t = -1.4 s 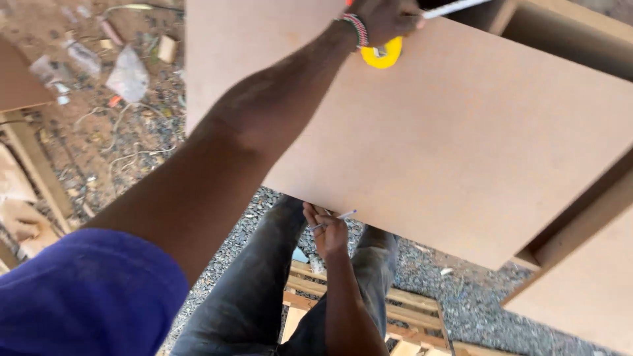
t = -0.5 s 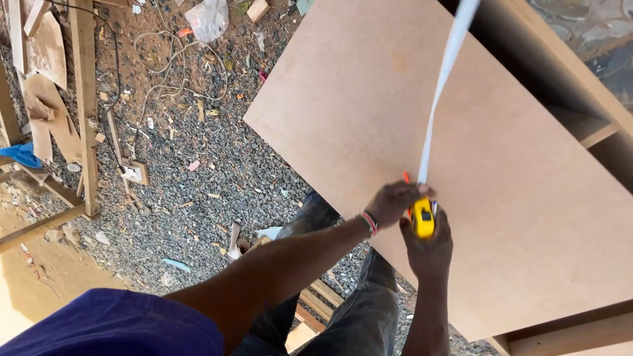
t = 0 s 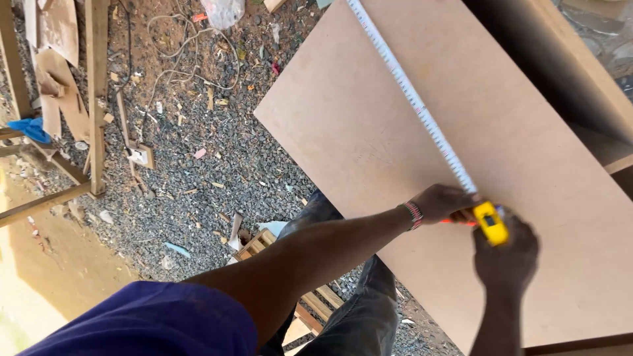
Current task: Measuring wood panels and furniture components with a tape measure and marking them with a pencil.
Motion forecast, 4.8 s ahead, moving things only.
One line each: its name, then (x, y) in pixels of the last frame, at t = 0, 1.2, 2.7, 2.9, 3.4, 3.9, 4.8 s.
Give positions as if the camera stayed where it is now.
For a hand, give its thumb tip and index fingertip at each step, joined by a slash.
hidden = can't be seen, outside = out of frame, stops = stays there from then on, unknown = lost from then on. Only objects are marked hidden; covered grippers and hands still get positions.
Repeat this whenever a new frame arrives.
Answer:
yellow tape measure: (491, 223) (594, 137) outside outside (626, 198) outside outside
blue ballpoint pen: (500, 212) (601, 119) outside outside outside (628, 151) (632, 151)
left hand: (482, 197)/(479, 209) (577, 119)/(577, 121) outside/(614, 214) outside/(613, 216) (618, 185)/(603, 214) (580, 207)/(588, 210) (586, 208)/(594, 211)
right hand: (480, 226)/(499, 209) (572, 156)/(584, 144) (631, 218)/outside (618, 218)/outside outside (597, 133)/(589, 136) (597, 135)/(598, 131)

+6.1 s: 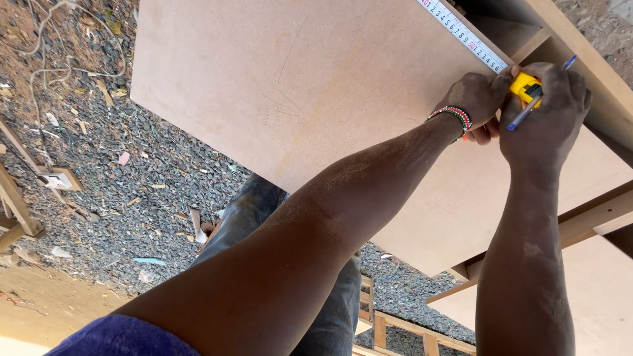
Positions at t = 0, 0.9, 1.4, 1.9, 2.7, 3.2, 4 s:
yellow tape measure: (527, 89) (516, 87) (519, 86) (535, 97) (556, 111) (551, 109) (539, 102)
blue ballpoint pen: (540, 95) (526, 91) (532, 91) (549, 100) (570, 118) (566, 114) (557, 109)
left hand: (517, 61)/(508, 107) outside outside outside outside outside outside
right hand: (515, 91)/(526, 74) (520, 98)/(523, 65) (515, 92)/(519, 64) (526, 100)/(534, 76) (547, 112)/(550, 91) (544, 113)/(547, 90) (529, 107)/(545, 83)

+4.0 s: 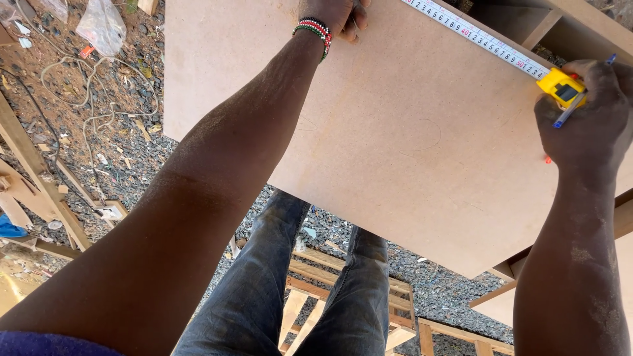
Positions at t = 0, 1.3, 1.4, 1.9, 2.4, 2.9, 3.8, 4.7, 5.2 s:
yellow tape measure: (562, 88) (514, 53) (513, 53) (505, 47) (533, 68) (538, 59) hidden hidden (549, 69)
blue ballpoint pen: (584, 93) (524, 54) (522, 54) (512, 46) (493, 23) outside (490, 40) (505, 20) (499, 17)
left hand: outside/(361, 7) outside outside outside outside outside unknown
right hand: (552, 94)/(565, 68) (517, 70)/(514, 41) (513, 71)/(512, 39) (510, 62)/(500, 34) (474, 1)/outside outside (476, 21)/outside (456, 6)/(460, 7) outside

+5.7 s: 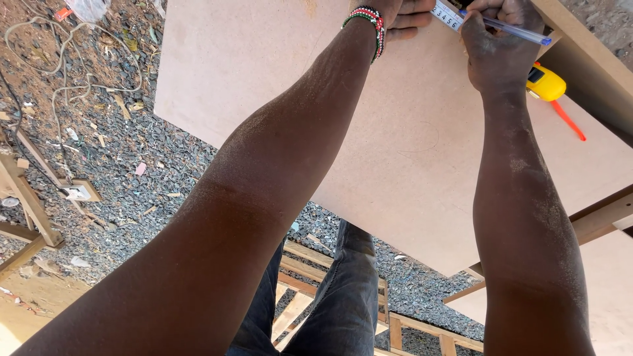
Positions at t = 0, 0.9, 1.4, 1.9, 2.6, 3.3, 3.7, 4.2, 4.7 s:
yellow tape measure: (544, 82) (560, 77) (504, 66) (485, 54) (511, 62) (511, 60) (511, 60) (533, 69) (535, 65)
blue ballpoint pen: (507, 29) (508, 55) (520, 92) (514, 79) (528, 76) (535, 68) (534, 68) (485, 24) (487, 19)
left hand: outside outside outside outside outside (429, 55)/(447, 25) (467, 88)/(493, 48) (467, 89)/(460, 81) (469, 86)/(463, 82)
right hand: (474, 1)/(470, 3) (504, 20)/(495, 14) (496, 69)/(523, 55) (487, 71)/(506, 47) (485, 63)/(522, 49) (495, 72)/(525, 48) (490, 69)/(523, 48) (460, 9)/(460, 2) outside

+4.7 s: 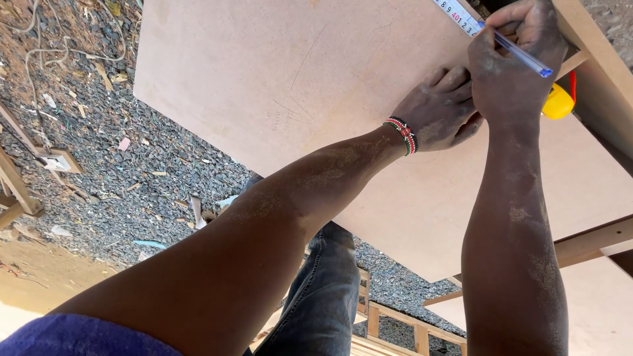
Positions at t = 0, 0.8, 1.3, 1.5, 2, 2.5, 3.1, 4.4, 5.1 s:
yellow tape measure: (556, 101) (556, 101) (555, 102) (555, 102) (556, 102) (545, 97) (377, 159) (342, 224) (339, 227)
blue ballpoint pen: (515, 49) (514, 53) (514, 53) (514, 53) (515, 53) (568, 99) (385, 172) (346, 229) (343, 233)
left hand: (484, 113)/(478, 106) (484, 115)/(474, 110) (483, 116)/(472, 113) (483, 115)/(470, 113) (484, 116)/(472, 111) (480, 112)/(521, 72) (326, 159)/(336, 131) (316, 220)/(311, 198) (316, 223)/(309, 202)
right hand: (481, 22)/(497, 21) (482, 27)/(494, 24) (483, 29)/(494, 25) (485, 28)/(494, 25) (482, 27)/(491, 26) (537, 99)/(554, 69) (382, 161)/(383, 150) (342, 226)/(341, 216) (336, 229)/(336, 219)

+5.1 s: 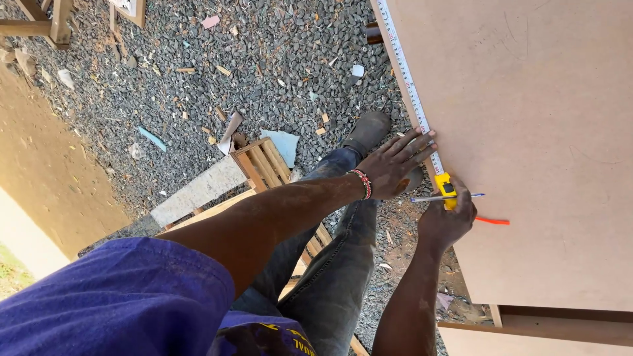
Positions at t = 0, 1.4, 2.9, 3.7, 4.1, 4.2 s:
yellow tape measure: (446, 190) (440, 194) (442, 205) stops
blue ballpoint pen: (448, 197) (440, 200) (444, 162) stops
left hand: (408, 179)/(436, 147) (409, 203)/(438, 175) (413, 211)/(415, 197) (410, 211)/(412, 201) (414, 210)/(417, 197) (412, 212)/(417, 196)
right hand: (439, 191)/(454, 177) (431, 196)/(444, 183) (432, 149)/(435, 146) stops

